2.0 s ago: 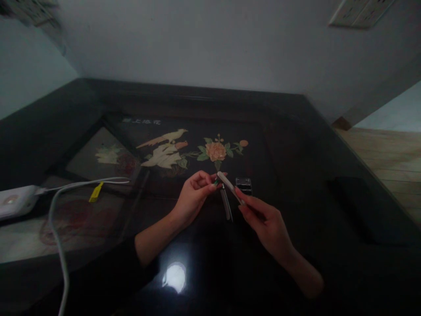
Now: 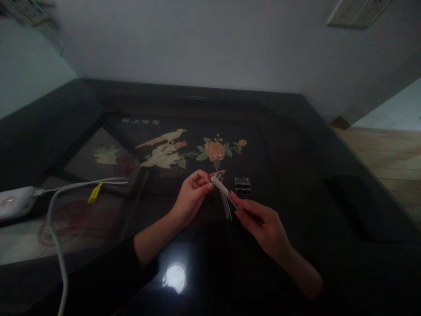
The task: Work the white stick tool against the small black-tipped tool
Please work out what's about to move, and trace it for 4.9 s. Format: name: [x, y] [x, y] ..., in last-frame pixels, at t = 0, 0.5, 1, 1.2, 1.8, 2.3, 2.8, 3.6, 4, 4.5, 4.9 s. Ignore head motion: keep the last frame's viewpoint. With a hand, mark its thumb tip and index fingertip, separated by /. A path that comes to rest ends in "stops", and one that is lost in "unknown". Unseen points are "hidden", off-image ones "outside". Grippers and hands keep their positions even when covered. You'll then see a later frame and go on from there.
small white cleaning brush: [226, 193] [235, 185] [230, 189] [234, 186] [229, 189] [227, 192] [234, 185] [234, 185] [229, 188] [226, 193] [234, 184]
right hand: [237, 211]/[228, 194] [242, 203]/[234, 187] [239, 207]/[230, 190] [241, 203]/[234, 185] [237, 209]/[230, 191] [236, 213]/[229, 194] [240, 204]/[234, 186] [240, 205]/[233, 187] [237, 209]/[230, 191] [236, 213]/[228, 194] [240, 204]/[233, 186]

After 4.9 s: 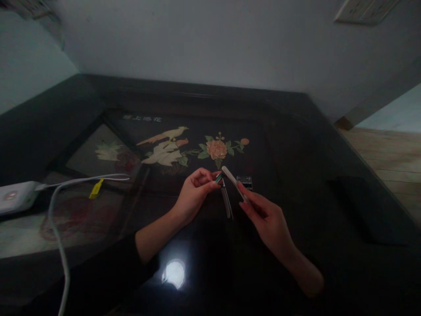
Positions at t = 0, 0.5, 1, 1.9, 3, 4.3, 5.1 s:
small white cleaning brush: [236, 183] [231, 187] [230, 189] [229, 191] [236, 184] stops
right hand: [242, 203]/[235, 185] [239, 208]/[232, 190] [237, 211]/[231, 191] [237, 212]/[231, 193] [241, 204]/[235, 185] stops

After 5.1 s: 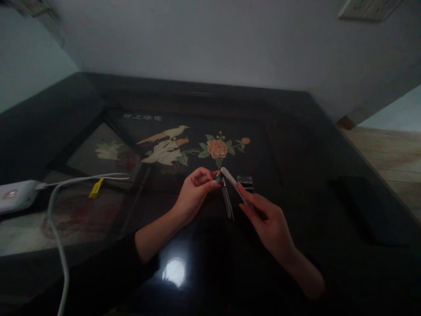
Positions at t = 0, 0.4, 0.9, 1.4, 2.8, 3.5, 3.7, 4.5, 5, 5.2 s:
small white cleaning brush: [236, 184] [230, 189] [231, 187] [236, 184] [236, 183] [235, 185] [230, 189] [229, 191] [233, 186] [229, 191]
right hand: [242, 205]/[235, 187] [238, 210]/[232, 191] [239, 209]/[232, 189] [242, 203]/[236, 184] [242, 204]/[236, 186] [241, 205]/[235, 186] [237, 212]/[230, 193] [238, 212]/[231, 193] [240, 207]/[233, 188] [237, 213]/[230, 193]

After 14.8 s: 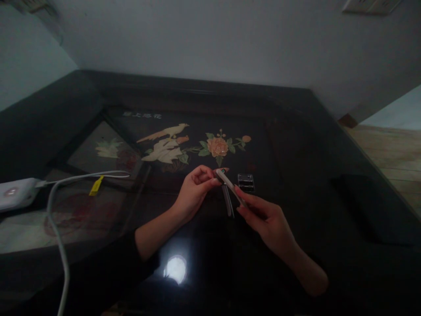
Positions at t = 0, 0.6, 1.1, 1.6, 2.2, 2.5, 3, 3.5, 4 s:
small white cleaning brush: [231, 186] [258, 172] [237, 191] [245, 197] [260, 185] [255, 186] [261, 185] [265, 187] [258, 193]
black razor cartridge head: [218, 176] [224, 178] [232, 203] [238, 204] [239, 202] [239, 201] [237, 203] [239, 207] [239, 208]
left hand: [222, 180]/[212, 179] [226, 187]/[214, 176] [239, 207]/[229, 185] [241, 210]/[234, 193] [234, 207]/[235, 202] [234, 203]/[233, 198] [233, 201]/[237, 197] [233, 206]/[236, 202] [235, 210]/[234, 205]
right hand: [238, 207]/[232, 189] [254, 192]/[251, 174] [237, 208]/[233, 202] [243, 206]/[239, 209] [247, 204]/[245, 202] [243, 203]/[243, 202] [241, 206]/[242, 203] [242, 206]/[243, 204] [237, 210]/[237, 202]

